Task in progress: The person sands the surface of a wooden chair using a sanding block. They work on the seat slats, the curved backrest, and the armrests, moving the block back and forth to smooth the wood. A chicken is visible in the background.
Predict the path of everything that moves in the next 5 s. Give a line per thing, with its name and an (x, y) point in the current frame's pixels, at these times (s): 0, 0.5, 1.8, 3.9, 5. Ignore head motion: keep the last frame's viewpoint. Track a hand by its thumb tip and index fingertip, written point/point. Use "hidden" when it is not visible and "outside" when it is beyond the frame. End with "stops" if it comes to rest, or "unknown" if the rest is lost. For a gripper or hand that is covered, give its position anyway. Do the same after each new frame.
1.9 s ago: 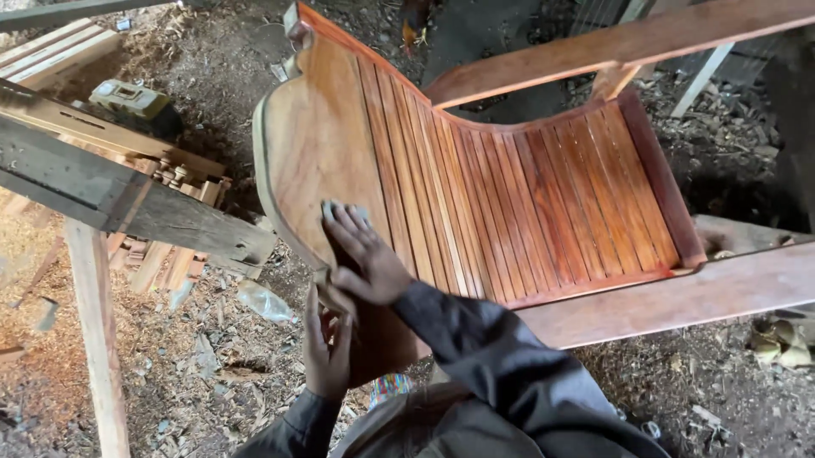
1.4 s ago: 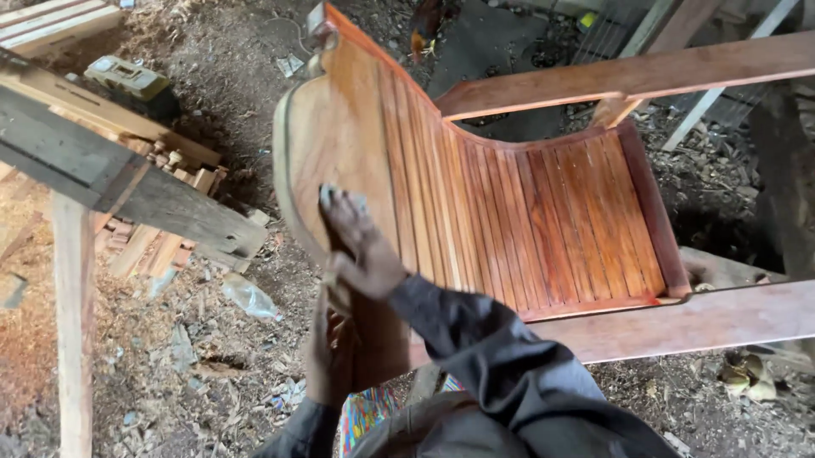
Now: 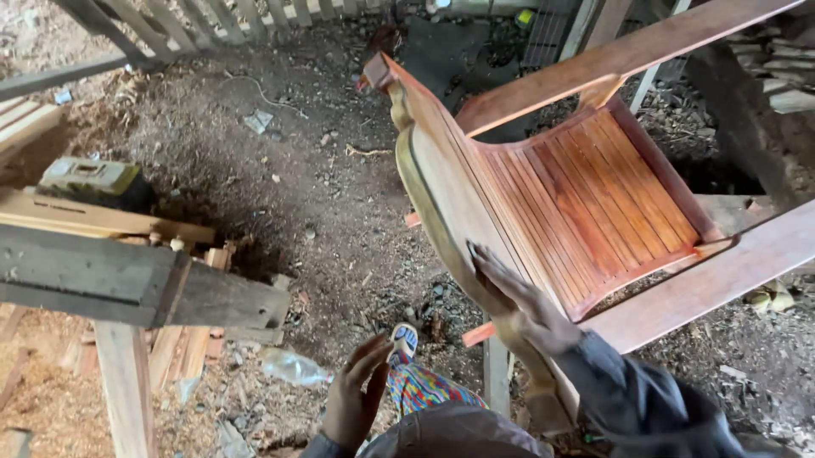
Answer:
small folded gray-green sandpaper block: (476, 256) (447, 184) (427, 150) (426, 167) (408, 125)
left hand: (388, 365)/(398, 345) (425, 234)/(422, 194) (416, 155)/(430, 146) (413, 185)/(419, 157) (399, 130)/(405, 121)
right hand: (518, 321)/(476, 260) (478, 228)/(445, 192) (407, 184)/(475, 150) (451, 201)/(463, 207) (448, 211)/(461, 215)

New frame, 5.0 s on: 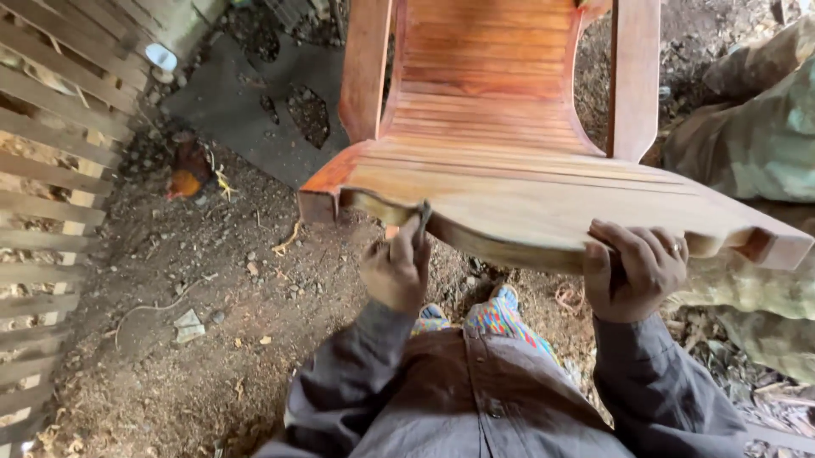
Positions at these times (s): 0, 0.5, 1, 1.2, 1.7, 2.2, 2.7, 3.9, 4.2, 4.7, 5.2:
small folded gray-green sandpaper block: (424, 214) (445, 215) (442, 216) (525, 261) (507, 240) (608, 258) (565, 254) (533, 255) (610, 262) (629, 271) (474, 258)
left hand: (423, 227)/(415, 213) (409, 243)/(448, 213) (436, 235)/(437, 236) (506, 254)/(507, 249) (520, 256)/(511, 240) (588, 260)/(591, 241) (567, 262)/(557, 242) (548, 259)/(537, 258) (593, 267)/(592, 249) (622, 273)/(626, 254) (488, 269)/(483, 264)
right hand: (593, 239)/(595, 225) (599, 239)/(596, 227) (631, 268)/(623, 231) (670, 269)/(646, 225) (690, 254)/(680, 226) (716, 257)/(721, 223) (705, 258)/(714, 224) (711, 252)/(711, 226) (722, 251)/(715, 223) (686, 321)/(699, 292) (674, 325)/(681, 303)

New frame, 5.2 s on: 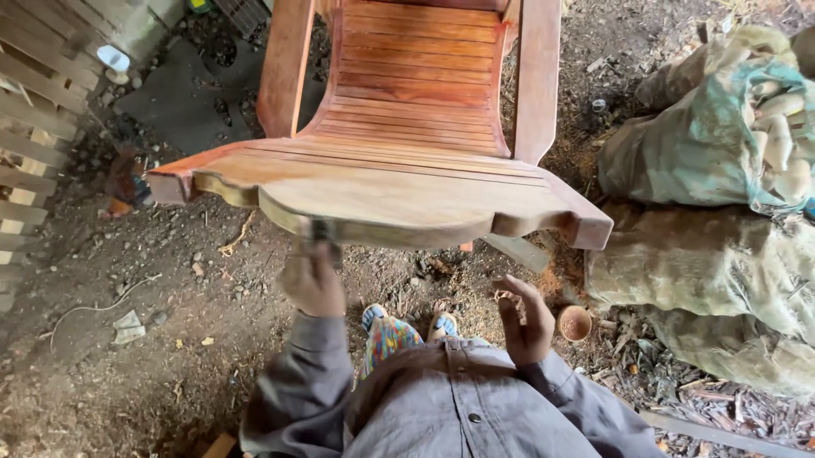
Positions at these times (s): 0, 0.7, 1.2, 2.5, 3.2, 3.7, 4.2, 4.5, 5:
small folded gray-green sandpaper block: (322, 235) (358, 221) (264, 212) (287, 194) (276, 196) (275, 174) (269, 181) (239, 230) (227, 183)
left hand: (336, 246)/(333, 241) (353, 230)/(337, 213) (274, 212)/(241, 211) (295, 215)/(273, 193) (280, 202)/(271, 198) (272, 185)/(267, 183) (270, 193)/(259, 197) (242, 221)/(238, 227) (239, 215)/(231, 188)
right hand: (500, 298)/(505, 277) (468, 249)/(466, 220) (436, 225)/(436, 205) (417, 233)/(424, 207) (428, 231)/(439, 207) (429, 230)/(437, 208) (430, 234)/(439, 210) stops

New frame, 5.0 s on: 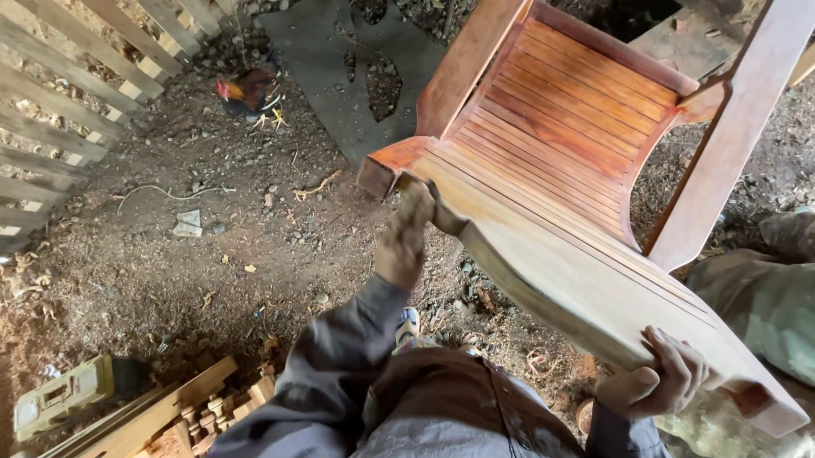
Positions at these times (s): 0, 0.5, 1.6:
left hand: (413, 224)/(430, 204) (410, 241)/(429, 206) (422, 207)/(446, 180)

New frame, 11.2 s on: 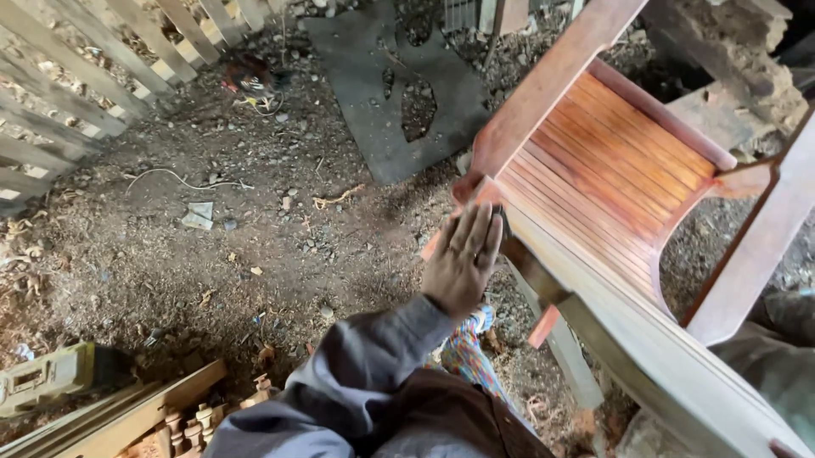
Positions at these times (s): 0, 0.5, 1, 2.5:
small folded gray-green sandpaper block: (500, 223) (487, 216) (481, 221) (482, 245)
left hand: (503, 256)/(503, 219) (505, 258)/(489, 208) (489, 256)/(482, 206) (479, 246)/(478, 254)

